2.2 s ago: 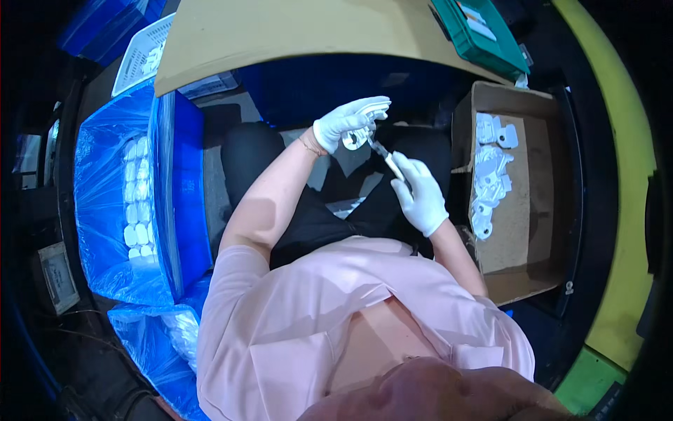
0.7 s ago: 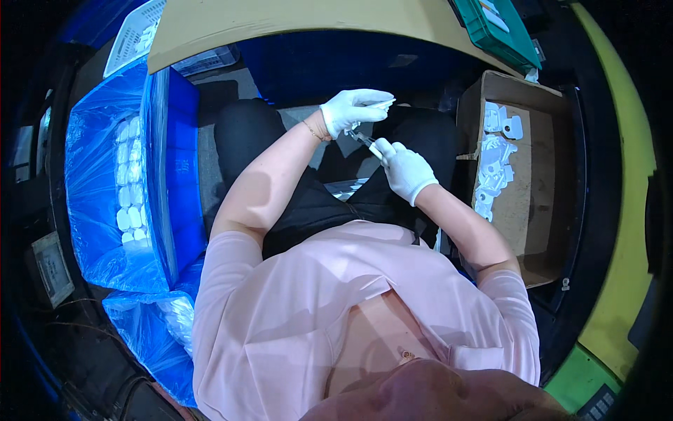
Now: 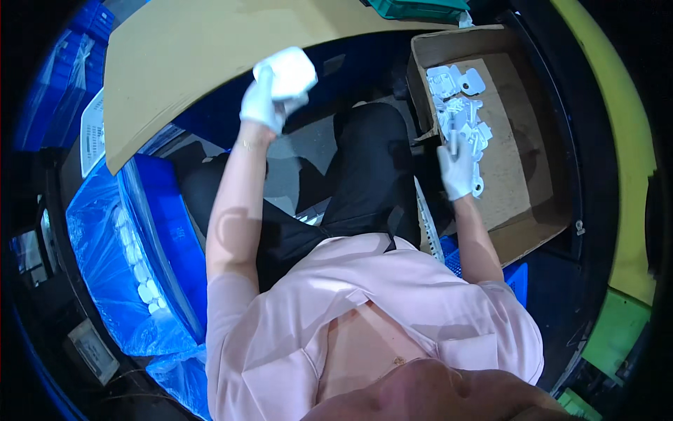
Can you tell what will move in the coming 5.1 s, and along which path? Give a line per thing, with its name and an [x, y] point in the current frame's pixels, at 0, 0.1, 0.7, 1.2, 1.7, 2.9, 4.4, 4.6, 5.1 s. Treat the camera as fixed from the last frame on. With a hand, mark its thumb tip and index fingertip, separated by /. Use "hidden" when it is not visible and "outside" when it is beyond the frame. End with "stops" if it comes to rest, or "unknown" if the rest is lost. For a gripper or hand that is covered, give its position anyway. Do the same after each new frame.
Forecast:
side cutters with white handles: [453, 139] [469, 133] [454, 141] [495, 139] [390, 122] [359, 167] [363, 172] [410, 154] [465, 139]
white molded plastic part: [287, 73] [270, 47] [273, 38] stops
white molded plastic part: hidden hidden hidden [460, 130] [346, 140] [307, 146] [312, 144] [284, 105] [251, 56]
left hand: [264, 66]/[274, 65] [253, 38]/[261, 44] [322, 113]/[297, 92] [348, 165]/[332, 129] [350, 163]/[331, 135] [321, 160]/[316, 96] [319, 148]/[321, 104] [272, 99]/[288, 83] [254, 63]/[250, 48]
right hand: [440, 148]/[448, 139] [457, 141]/[464, 136] [449, 156]/[457, 153] [473, 145]/[478, 142] [374, 139]/[373, 134] [379, 184]/[371, 157] [378, 182]/[368, 168] [408, 171]/[411, 153] [454, 145]/[457, 140]

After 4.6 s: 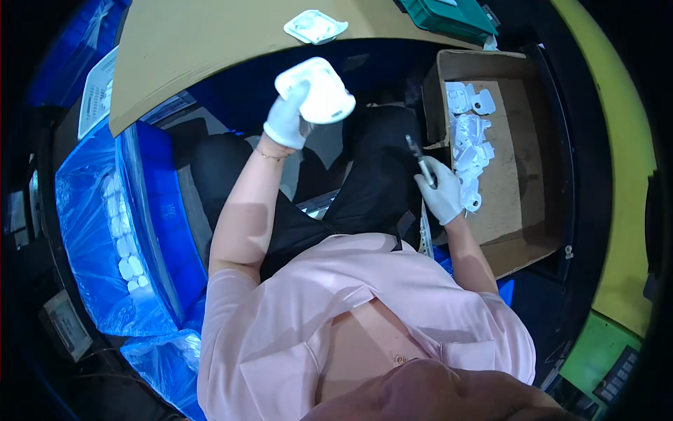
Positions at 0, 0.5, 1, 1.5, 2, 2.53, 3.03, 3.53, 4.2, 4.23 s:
side cutters with white handles: [422, 161] [471, 155] [455, 155] [493, 153] [380, 145] [373, 168] [368, 176] [365, 177] stops
white molded plastic part: [316, 91] [287, 36] [282, 12] stops
white molded plastic part: hidden hidden hidden [478, 145] [344, 136] [324, 132] [333, 139] [339, 143] stops
left hand: [305, 81]/[320, 70] [290, 43]/[286, 28] [282, 47]/[286, 31] [317, 73]/[337, 65] [325, 114]/[376, 103] [327, 124]/[356, 88] [343, 141]/[363, 97] [357, 158]/[375, 109] [365, 159]/[373, 119] [362, 152]/[369, 112]
right hand: [418, 178]/[423, 160] [461, 159]/[463, 156] [454, 161]/[460, 151] [485, 164]/[496, 149] [380, 172]/[377, 134] [388, 188]/[380, 153] [387, 194]/[378, 164] [382, 193]/[373, 168] [379, 181]/[366, 168] [378, 181]/[366, 167]

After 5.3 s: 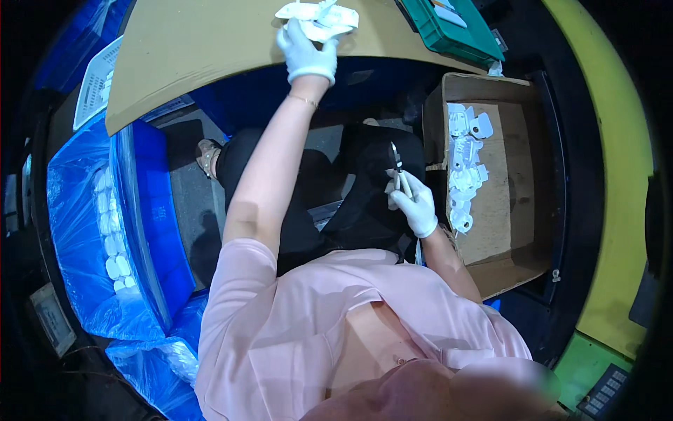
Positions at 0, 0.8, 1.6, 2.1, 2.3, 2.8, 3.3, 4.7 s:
side cutters with white handles: [399, 171] [466, 151] [452, 154] [428, 179] [339, 196] [359, 174] [353, 181] [353, 177]
white molded plastic part: [319, 31] [306, 13] stops
white molded plastic part: hidden hidden hidden [417, 137] [341, 148] [323, 135] [325, 143] [325, 142]
left hand: [333, 39]/[290, 17] [318, 64]/[302, 31] [335, 128]/[338, 91] [352, 144]/[348, 122] [333, 128]/[351, 114] [322, 121]/[342, 91] [333, 140]/[351, 103] [336, 126]/[344, 100]
right hand: [392, 192]/[387, 172] [455, 153]/[463, 152] [446, 163]/[448, 158] [417, 177]/[427, 159] [353, 202]/[351, 182] [366, 194]/[368, 166] [364, 198]/[359, 174] [357, 191]/[352, 175]

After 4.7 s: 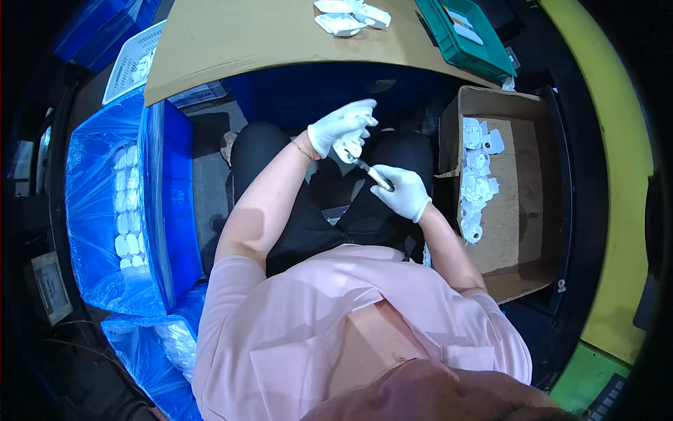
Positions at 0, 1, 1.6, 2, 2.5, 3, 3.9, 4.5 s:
side cutters with white handles: [373, 175] [413, 143] [401, 141] [394, 142] [384, 139] [388, 130] [376, 158] [366, 179]
white molded plastic part: [351, 137] [325, 33] [322, 24] [326, 34] stops
left hand: [363, 123]/[371, 103] [343, 63]/[323, 39] [340, 50]/[326, 26] [307, 71]/[309, 50] [295, 61]/[293, 60] [294, 76]/[290, 62] [319, 112]/[309, 74] [335, 139]/[371, 168]
right hand: [377, 188]/[373, 173] [417, 159]/[398, 147] [407, 157]/[386, 144] [397, 157]/[381, 145] [383, 152]/[368, 142] [383, 145]/[374, 134] [460, 180]/[459, 180] [375, 200]/[369, 181]

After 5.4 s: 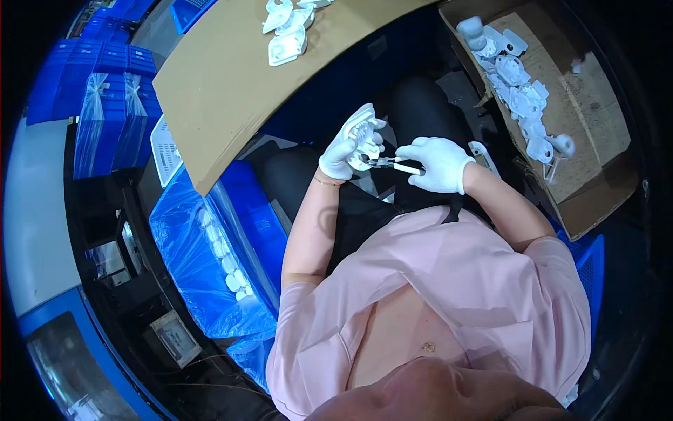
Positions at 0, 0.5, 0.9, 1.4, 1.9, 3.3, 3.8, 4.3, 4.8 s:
side cutters with white handles: [393, 164] [394, 167] [391, 167] [389, 163] [407, 116] [449, 76] hidden hidden hidden
white molded plastic part: [362, 138] [366, 140] [369, 140] [362, 140] [327, 120] [263, 43] stops
left hand: [352, 142]/[370, 106] [365, 152]/[375, 112] [377, 154]/[377, 114] [361, 139]/[366, 108] [294, 115]/[320, 96] [248, 66]/[242, 64] [246, 79]/[243, 73] [251, 86]/[250, 76] [365, 134]/[341, 102]
right hand: [416, 178]/[403, 157] [414, 177]/[404, 162] [413, 174]/[404, 166] [412, 169]/[400, 162] [415, 137]/[401, 129] [447, 100]/[440, 87] [512, 103]/[512, 103] [503, 102]/[504, 105] [487, 88]/[476, 84]

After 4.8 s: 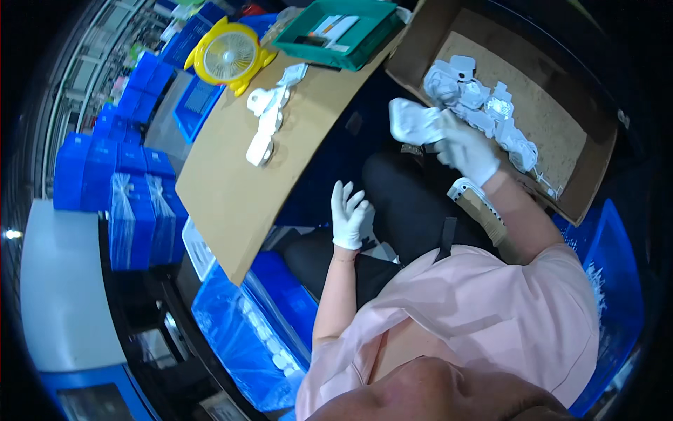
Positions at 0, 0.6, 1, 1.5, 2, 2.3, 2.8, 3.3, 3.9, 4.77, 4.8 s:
side cutters with white handles: hidden [381, 219] [388, 229] [392, 231] [393, 233] [394, 236] [388, 230] [388, 201] [386, 191] [377, 200] [377, 199]
white molded plastic part: [416, 122] [335, 220] [351, 219] [358, 218] [360, 219] [365, 219] [348, 220] [345, 218] [263, 176] [266, 141] [267, 140]
left hand: [358, 207]/[335, 184] [318, 233]/[331, 197] [343, 230]/[350, 192] [354, 232]/[358, 194] [359, 228]/[359, 194] [366, 227]/[365, 197] [334, 222]/[342, 193] [326, 220]/[337, 195] [252, 175]/[263, 169] [271, 141]/[273, 146] [270, 142]/[271, 149]
right hand: [445, 128]/[436, 128] [393, 236]/[380, 218] [410, 236]/[393, 219] [414, 235]/[398, 221] [413, 236]/[401, 228] [416, 233]/[403, 229] [408, 233]/[396, 226] [400, 219]/[389, 211] [399, 209]/[387, 204] [388, 215]/[376, 212] [387, 215]/[375, 212]

